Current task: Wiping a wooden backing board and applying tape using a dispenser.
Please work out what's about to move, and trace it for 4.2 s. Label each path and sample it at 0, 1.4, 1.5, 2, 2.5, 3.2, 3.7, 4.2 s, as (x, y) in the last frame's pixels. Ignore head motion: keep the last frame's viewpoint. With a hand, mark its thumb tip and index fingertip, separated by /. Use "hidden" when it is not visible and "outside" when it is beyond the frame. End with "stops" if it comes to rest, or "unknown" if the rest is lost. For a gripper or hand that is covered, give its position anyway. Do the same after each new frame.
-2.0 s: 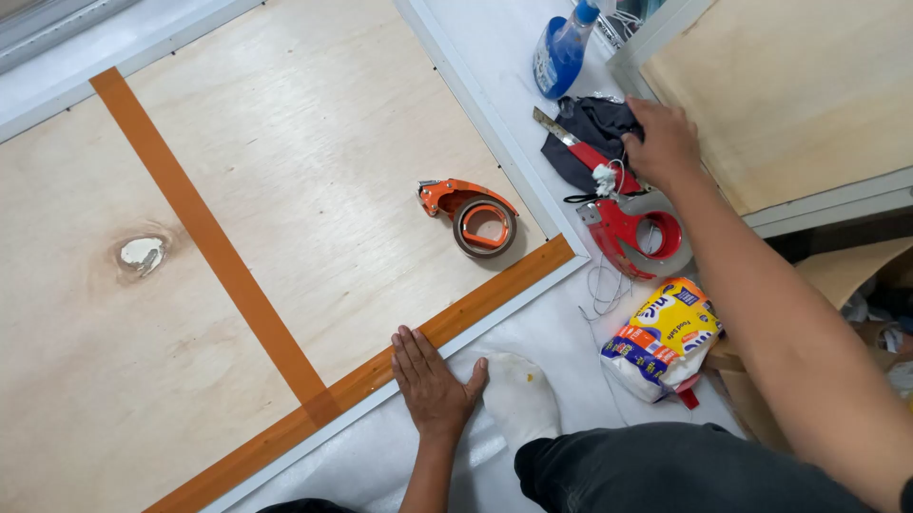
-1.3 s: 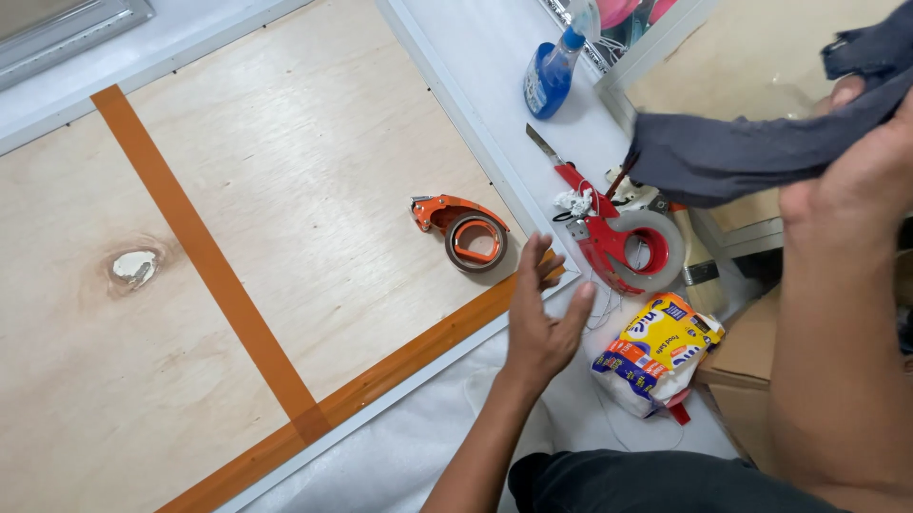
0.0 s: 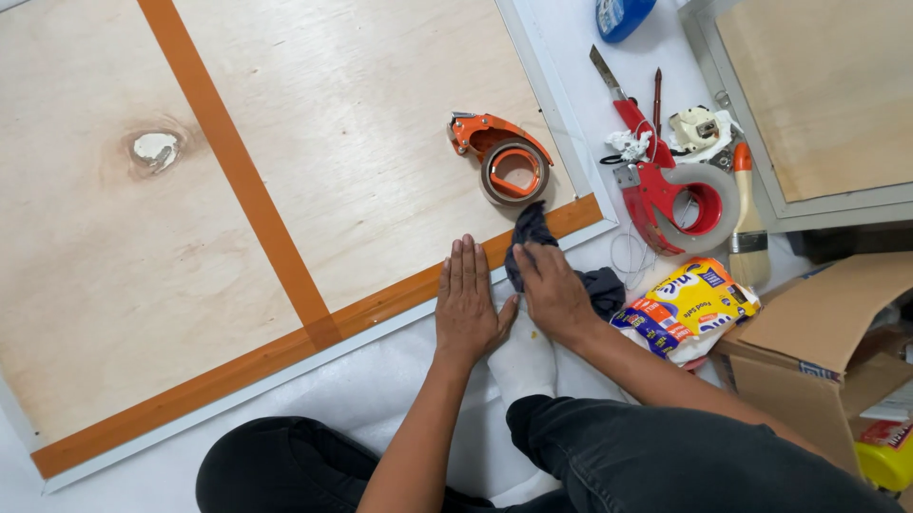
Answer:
dark grey cloth: (549, 259) (391, 268) (377, 271) (225, 352) (66, 425) (89, 406) (75, 405) (49, 429)
left hand: (519, 295)/(480, 245) (124, 420)/(45, 444) (111, 427)/(33, 461) (64, 462)/(17, 488) (42, 491)/(1, 511) (37, 468)/outside (35, 484)/outside (48, 487)/outside
right hand: (527, 272)/(513, 244) (427, 289)/(384, 286) (412, 295)/(367, 293) (255, 368)/(216, 379) (106, 432)/(57, 454) (68, 412)/(40, 416) (31, 432)/outside (62, 462)/(28, 469)

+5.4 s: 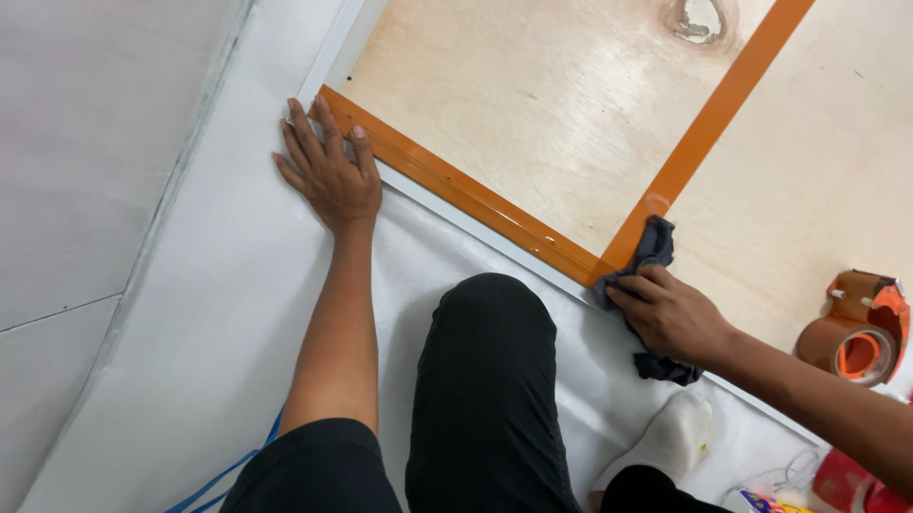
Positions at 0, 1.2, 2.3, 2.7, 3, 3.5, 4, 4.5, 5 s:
dark grey cloth: (649, 292) (728, 385) (808, 471) (814, 474) (829, 482) (866, 458) (889, 447) (761, 210) outside
left hand: (358, 129)/(318, 97) (338, 105)/(311, 74) (330, 101)/(319, 131) (300, 143)/(292, 148) (313, 94)/(300, 126) (289, 123)/(282, 109) (708, 138)/(689, 83) (731, 87)/(715, 44) (763, 94)/(746, 47)
right hand: (628, 306)/(609, 290) (752, 406)/(727, 364) (860, 492)/(875, 470) (852, 475)/(875, 442) (895, 485)/(892, 470) (856, 443)/(898, 434) (861, 386)/(846, 381) (680, 198)/(693, 152) outside

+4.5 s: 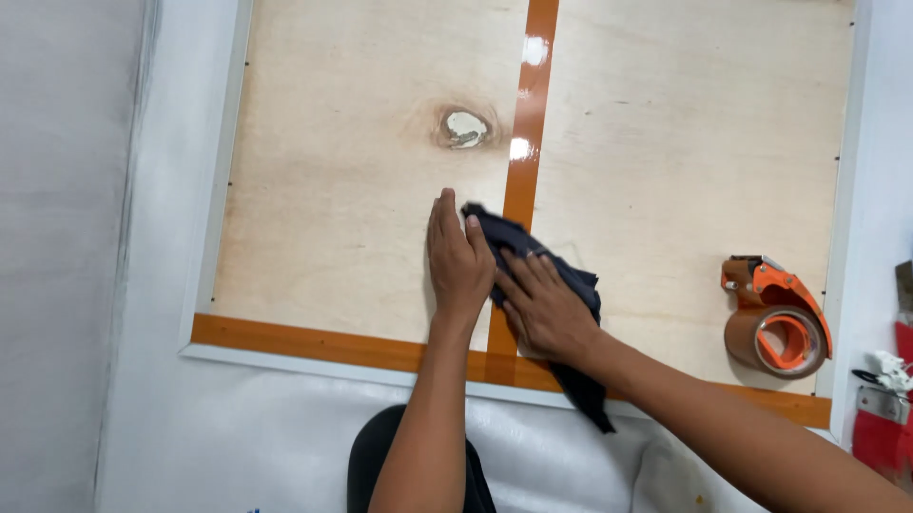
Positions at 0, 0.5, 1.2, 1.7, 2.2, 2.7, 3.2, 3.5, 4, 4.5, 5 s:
dark grey cloth: (553, 292) (538, 82) (538, 188) (866, 504) outside outside outside stops
orange tape dispenser with brown tape: (776, 318) (776, 318) (776, 318) (776, 318) (776, 318) (776, 318) (776, 318) (749, 336) (758, 372) (767, 406) (769, 421)
left hand: (472, 219)/(450, 192) (505, 206)/(480, 177) (480, 215)/(449, 186) (587, 333)/(553, 267) (601, 368)/(573, 288) (632, 376)/(620, 299) (660, 441)/(651, 363) (661, 447)/(676, 423) (718, 386)/(686, 375) (743, 378)/(726, 381) (756, 396)/(730, 392)
right hand: (504, 300)/(488, 265) (499, 64)/(501, 25) (514, 239)/(500, 205) (761, 511)/(764, 487) outside/(775, 493) outside (789, 386)/(836, 349) (774, 379)/(802, 348) (799, 410)/(828, 390) (804, 448)/(846, 435) (799, 465)/(856, 456)

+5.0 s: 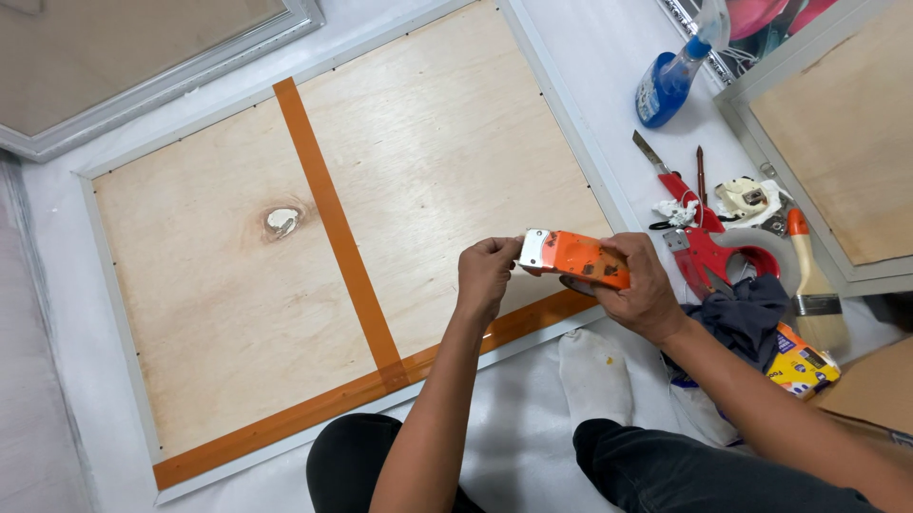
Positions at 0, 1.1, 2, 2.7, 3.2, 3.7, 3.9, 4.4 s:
orange tape dispenser with brown tape: (576, 258) (579, 198) (538, 103) (530, 105) stops
left hand: (524, 241)/(521, 252) (490, 19)/(476, 32) outside stops
right hand: (590, 271)/(600, 238) (584, 210)/(607, 159) (538, 100)/(559, 51) (533, 96)/(552, 53) stops

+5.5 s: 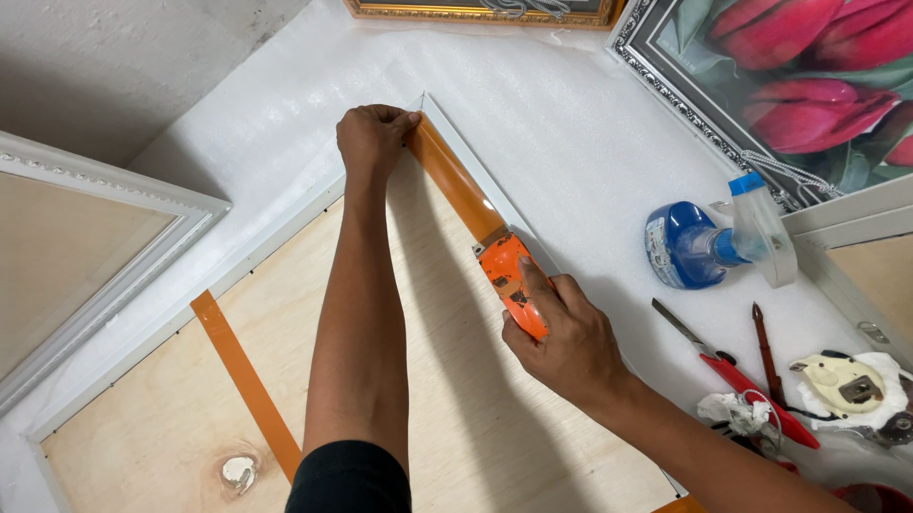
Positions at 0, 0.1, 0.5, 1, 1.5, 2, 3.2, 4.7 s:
orange tape dispenser with brown tape: (514, 282) (514, 282) (514, 282) (519, 286) (521, 284) (523, 285) (517, 277) outside
left hand: (416, 116)/(409, 123) (417, 115)/(410, 122) (416, 115)/(409, 123) (430, 125)/(401, 118) (421, 117)/(405, 128) (395, 115)/(403, 117) (489, 289)/(506, 220) (513, 293)/(521, 210)
right hand: (516, 315)/(522, 260) (515, 315)/(523, 259) (516, 316)/(522, 260) (523, 321)/(529, 261) (526, 320)/(529, 258) (529, 320)/(531, 260) (512, 321)/(522, 265) outside

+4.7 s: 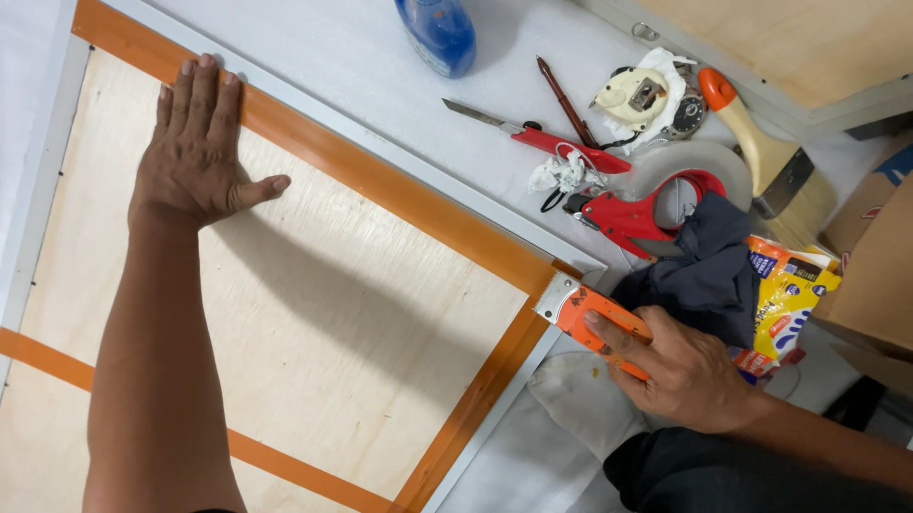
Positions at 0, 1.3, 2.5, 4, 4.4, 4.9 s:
orange tape dispenser with brown tape: (596, 322) (596, 314) (593, 312) (602, 304) (613, 314) (639, 341)
left hand: (281, 183)/(235, 73) (287, 182)/(240, 76) (288, 186)/(242, 76) (574, 343)/(566, 247) (581, 328)/(576, 256) (578, 333)/(577, 258)
right hand: (620, 356)/(593, 314) (618, 356)/(589, 307) (618, 354)/(587, 306) (622, 340)/(596, 306) (630, 345)/(605, 314) (657, 369)/(626, 340)

